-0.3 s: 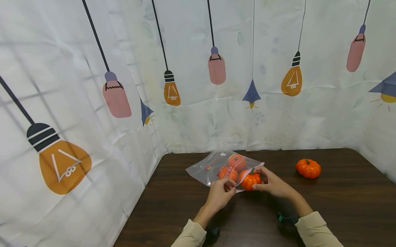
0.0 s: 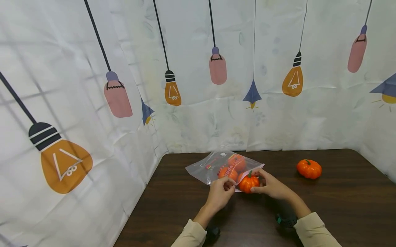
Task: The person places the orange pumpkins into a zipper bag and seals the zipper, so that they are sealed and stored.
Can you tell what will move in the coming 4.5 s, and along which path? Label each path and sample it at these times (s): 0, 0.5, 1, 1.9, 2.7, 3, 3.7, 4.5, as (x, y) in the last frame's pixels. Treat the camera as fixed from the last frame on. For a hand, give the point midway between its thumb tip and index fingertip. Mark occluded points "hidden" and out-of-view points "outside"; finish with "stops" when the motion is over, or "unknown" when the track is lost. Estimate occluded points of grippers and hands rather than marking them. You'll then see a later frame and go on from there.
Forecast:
small orange pumpkin: (249, 183) (245, 186) (243, 186) (238, 183) (230, 179) stops
right hand: (247, 183) (242, 186) (239, 185) (240, 186) (238, 188) (247, 184) (278, 166) (306, 166)

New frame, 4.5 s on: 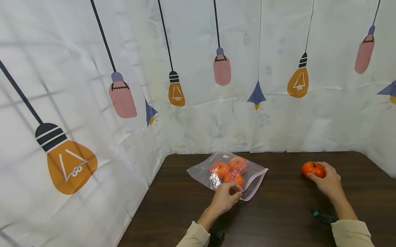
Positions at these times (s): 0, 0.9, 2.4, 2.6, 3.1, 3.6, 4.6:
small orange pumpkin: (313, 171) (313, 174) (300, 173) (298, 173) (292, 175) (285, 177) (265, 185)
right hand: (311, 168) (310, 173) (297, 174) (294, 175) (289, 176) (282, 178) (262, 186)

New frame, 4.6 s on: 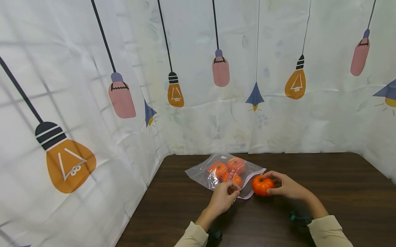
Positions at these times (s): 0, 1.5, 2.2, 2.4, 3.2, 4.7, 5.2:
small orange pumpkin: (263, 185) (255, 181) (251, 179) (251, 179) (247, 174) (241, 171) (241, 172)
right hand: (260, 186) (254, 185) (255, 187) (254, 187) (250, 184) (245, 186) (252, 176)

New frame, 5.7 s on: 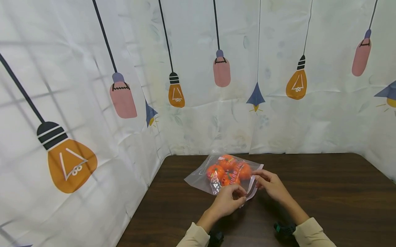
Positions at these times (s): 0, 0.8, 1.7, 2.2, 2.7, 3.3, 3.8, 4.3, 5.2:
right hand: (249, 177) (253, 180) (253, 181) (253, 188) (249, 194) (246, 196) stops

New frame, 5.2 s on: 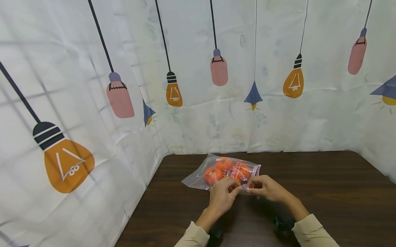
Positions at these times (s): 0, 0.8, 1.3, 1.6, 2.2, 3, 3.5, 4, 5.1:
clear plastic zipper bag: (224, 173) (225, 173) (225, 174) (225, 174) (225, 175) (230, 175) (234, 174) (237, 174) (242, 173)
small orange pumpkin: (232, 176) (234, 177) (233, 178) (234, 178) (234, 179) (239, 180) (242, 181) (244, 181) (247, 181)
small orange pumpkin: (242, 172) (242, 171) (242, 171) (242, 170) (241, 169) (248, 170) (252, 171) (256, 172) (262, 173)
left hand: (237, 190) (237, 189) (239, 192) (240, 194) (242, 198) (242, 201) (241, 201) stops
right hand: (243, 193) (248, 190) (246, 187) (246, 186) (250, 184) (256, 183) (260, 181) (264, 180) (274, 179)

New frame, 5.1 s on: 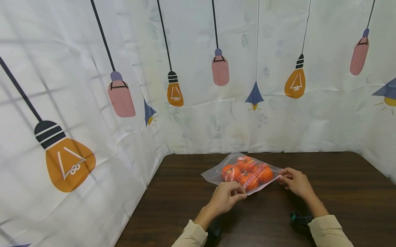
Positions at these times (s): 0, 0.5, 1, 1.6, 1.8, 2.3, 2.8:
left hand: (241, 199) (240, 198) (240, 198) (240, 198) (240, 199) (243, 203) (244, 206)
right hand: (275, 179) (281, 178) (284, 178) (285, 178) (284, 178) (280, 179) (265, 180)

